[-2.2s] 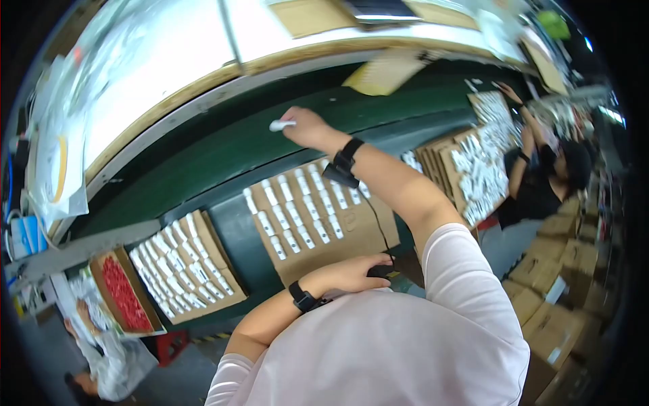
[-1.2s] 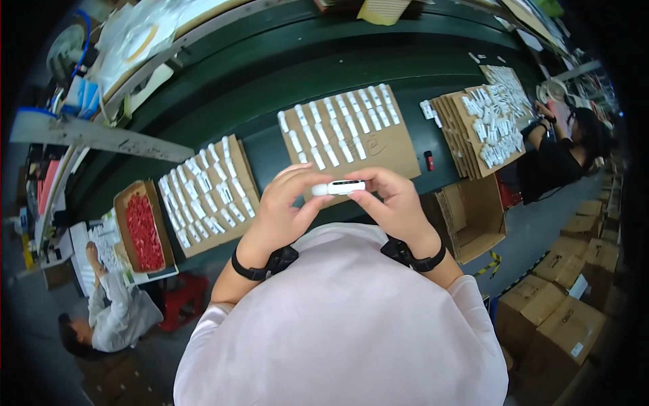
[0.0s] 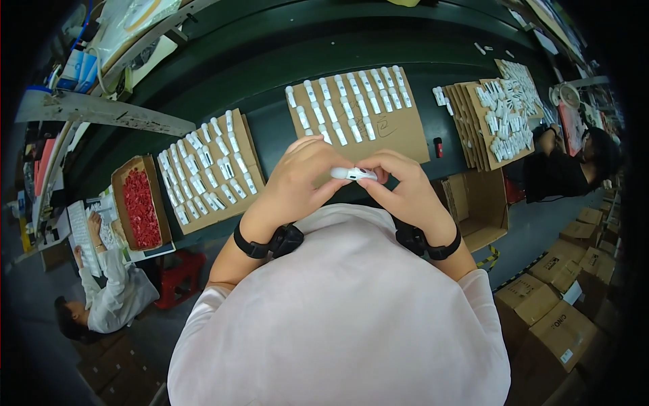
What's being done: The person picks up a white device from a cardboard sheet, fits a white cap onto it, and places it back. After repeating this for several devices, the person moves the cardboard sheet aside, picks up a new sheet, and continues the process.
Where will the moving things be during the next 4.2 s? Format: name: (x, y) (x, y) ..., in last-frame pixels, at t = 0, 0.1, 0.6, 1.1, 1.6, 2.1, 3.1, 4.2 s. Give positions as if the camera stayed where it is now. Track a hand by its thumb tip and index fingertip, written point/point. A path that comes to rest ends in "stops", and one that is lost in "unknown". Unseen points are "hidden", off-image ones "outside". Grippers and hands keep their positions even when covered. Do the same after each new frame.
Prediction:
white wand-shaped device: (354, 174) (354, 164) (381, 128) (376, 129) stops
white wand-shaped device: (441, 95) (441, 95) (441, 95) (441, 95) (440, 97) (436, 101) (352, 155) (376, 136)
left hand: (343, 180)/(347, 160) (340, 174)/(342, 153) (299, 161)/(295, 150) (306, 149)/(302, 142) (308, 140)/(306, 134) (322, 129)/(319, 123) (336, 167)/(335, 151) (336, 156)/(341, 138)
right hand: (365, 182)/(361, 164) (364, 177)/(361, 166) (382, 137)/(388, 136) (397, 122)/(403, 121) (436, 107)/(440, 104) (436, 109)/(439, 107) (353, 169)/(353, 150) (377, 151)/(379, 144)

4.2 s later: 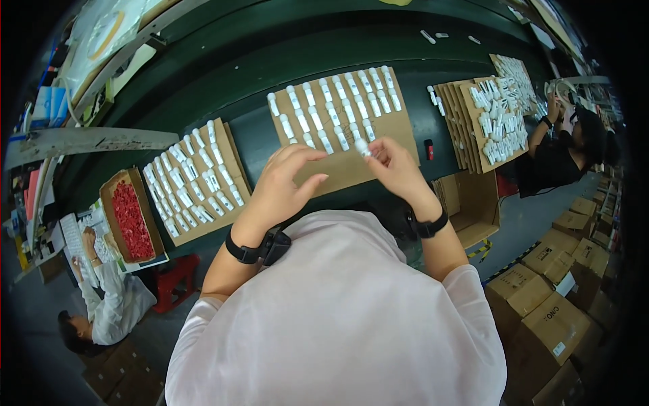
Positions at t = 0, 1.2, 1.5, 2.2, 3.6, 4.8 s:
white wand-shaped device: (364, 149) (381, 129) stops
white wand-shaped device: (432, 95) (429, 97) (425, 97) (355, 156) (332, 190) (391, 126)
left hand: (322, 177)/(325, 159) (310, 149)/(309, 139) (315, 142)/(314, 133) (336, 169)/(336, 149) (317, 200)/(316, 180) unknown
right hand: (365, 163)/(367, 155) (428, 102)/(434, 101) (427, 101)/(432, 98) (362, 165)/(357, 152) (345, 201)/(340, 181) (397, 123)/(403, 121)

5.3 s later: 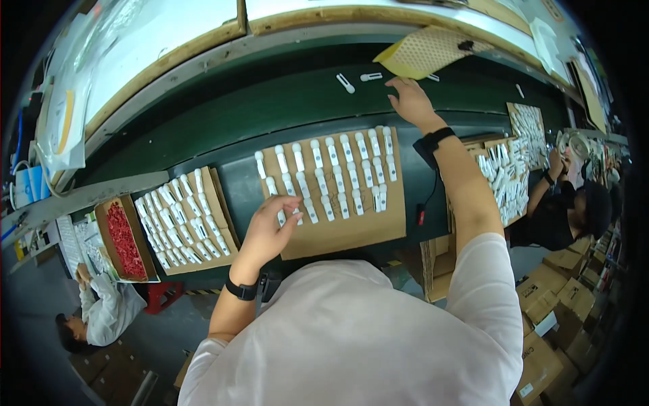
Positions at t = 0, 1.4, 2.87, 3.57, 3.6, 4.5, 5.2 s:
white wand-shaped device: (371, 76) hidden (269, 332) (263, 340) (263, 340) (289, 306) (399, 184)
white wand-shaped device: (346, 83) hidden (285, 389) (273, 405) (273, 405) (289, 365) (400, 218)
left hand: (297, 217)/(296, 202) (302, 215)/(302, 203) (271, 316)/(265, 307) (268, 323)/(262, 320) (269, 323)/(262, 321) (281, 301)/(279, 292) (270, 259)/(268, 246)
right hand: (393, 95)/(390, 84) (407, 91)/(411, 86) (300, 315)/(297, 300) (290, 328)/(287, 320) (290, 327)/(288, 319) (309, 294)/(306, 287) (397, 193)/(406, 191)

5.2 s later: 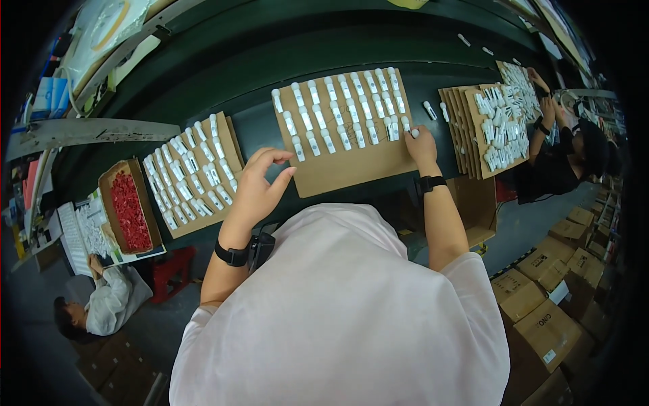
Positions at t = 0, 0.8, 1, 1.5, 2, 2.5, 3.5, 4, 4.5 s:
white wand-shaped device: (415, 133) (349, 174) (333, 191) (327, 212) (322, 209) (295, 181) (305, 174) stops
left hand: (292, 170)/(290, 157) (324, 180)/(322, 163) (320, 191)/(322, 174) (317, 202)/(318, 187) (318, 199)/(319, 183) (295, 174)/(294, 163) (304, 165)/(296, 160) (293, 165)/(280, 163) (290, 179)/(282, 182)
right hand: (406, 132)/(413, 132) (349, 180)/(346, 158) (335, 191)/(333, 168) (333, 202)/(333, 188) (334, 199)/(336, 184) (338, 186)/(338, 174) (362, 188)/(362, 181) (416, 122)/(416, 117) (408, 46)/(410, 42)

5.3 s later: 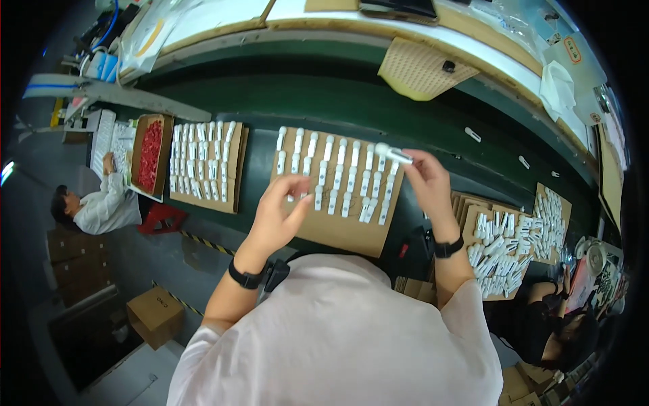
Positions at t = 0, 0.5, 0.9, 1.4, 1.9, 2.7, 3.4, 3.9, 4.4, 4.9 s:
white wand-shaped device: (393, 154) (238, 303) (197, 321) (191, 307) (279, 225) (290, 213) stops
white wand-shaped device: (473, 134) (473, 134) (473, 134) (473, 134) (473, 134) (473, 134) (473, 134) (408, 108) (258, 246) (169, 301)
left hand: (304, 197)/(301, 182) (291, 261)/(291, 245) (260, 278)/(253, 269) (241, 273)/(237, 258) (262, 210)/(264, 205) (277, 205)/(276, 203) (266, 206)/(261, 207) (272, 209)/(268, 207) (304, 225)/(305, 200) (260, 260)/(256, 248)
right hand: (405, 165)/(404, 152) (317, 266)/(312, 250) (275, 285)/(274, 268) (256, 282)/(253, 274) (292, 228)/(299, 226) (318, 215)/(326, 214) (423, 129)/(426, 125) (415, 121)/(419, 115) (348, 227)/(349, 210) (279, 271)/(275, 258)

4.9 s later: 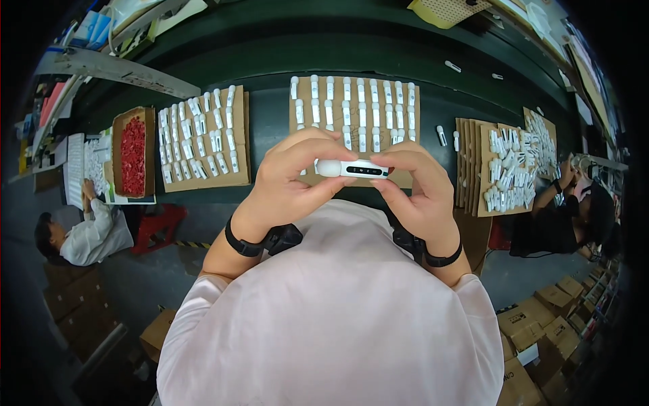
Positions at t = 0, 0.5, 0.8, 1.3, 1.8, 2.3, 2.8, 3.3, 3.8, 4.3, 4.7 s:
white wand-shaped device: (352, 170) (326, 192) (317, 181) (332, 165) (333, 161) (333, 162) (333, 162) (333, 162) hidden hidden hidden
white wand-shaped device: (452, 66) (452, 66) (452, 66) (452, 66) (452, 66) (452, 66) (403, 60) (415, 68) (402, 145) (364, 198) (356, 213)
left hand: (348, 178)/(352, 155) (328, 187)/(327, 164) (324, 180)/(322, 158) (297, 162)/(293, 155) (299, 167)/(294, 164) (298, 156)/(291, 157) (304, 165)/(298, 165) (342, 131)/(336, 125) (380, 161)/(382, 134) (355, 199)/(357, 179) (349, 210)/(352, 189)
right hand: (376, 182)/(376, 161) (354, 189)/(356, 167) (347, 181)/(347, 162) (334, 172)/(343, 173) (340, 167)/(350, 165) (429, 95)/(431, 90) (406, 66)/(408, 58) (420, 76)/(415, 70) (401, 160)/(398, 141) (368, 201)/(375, 179) (364, 213)/(374, 187)

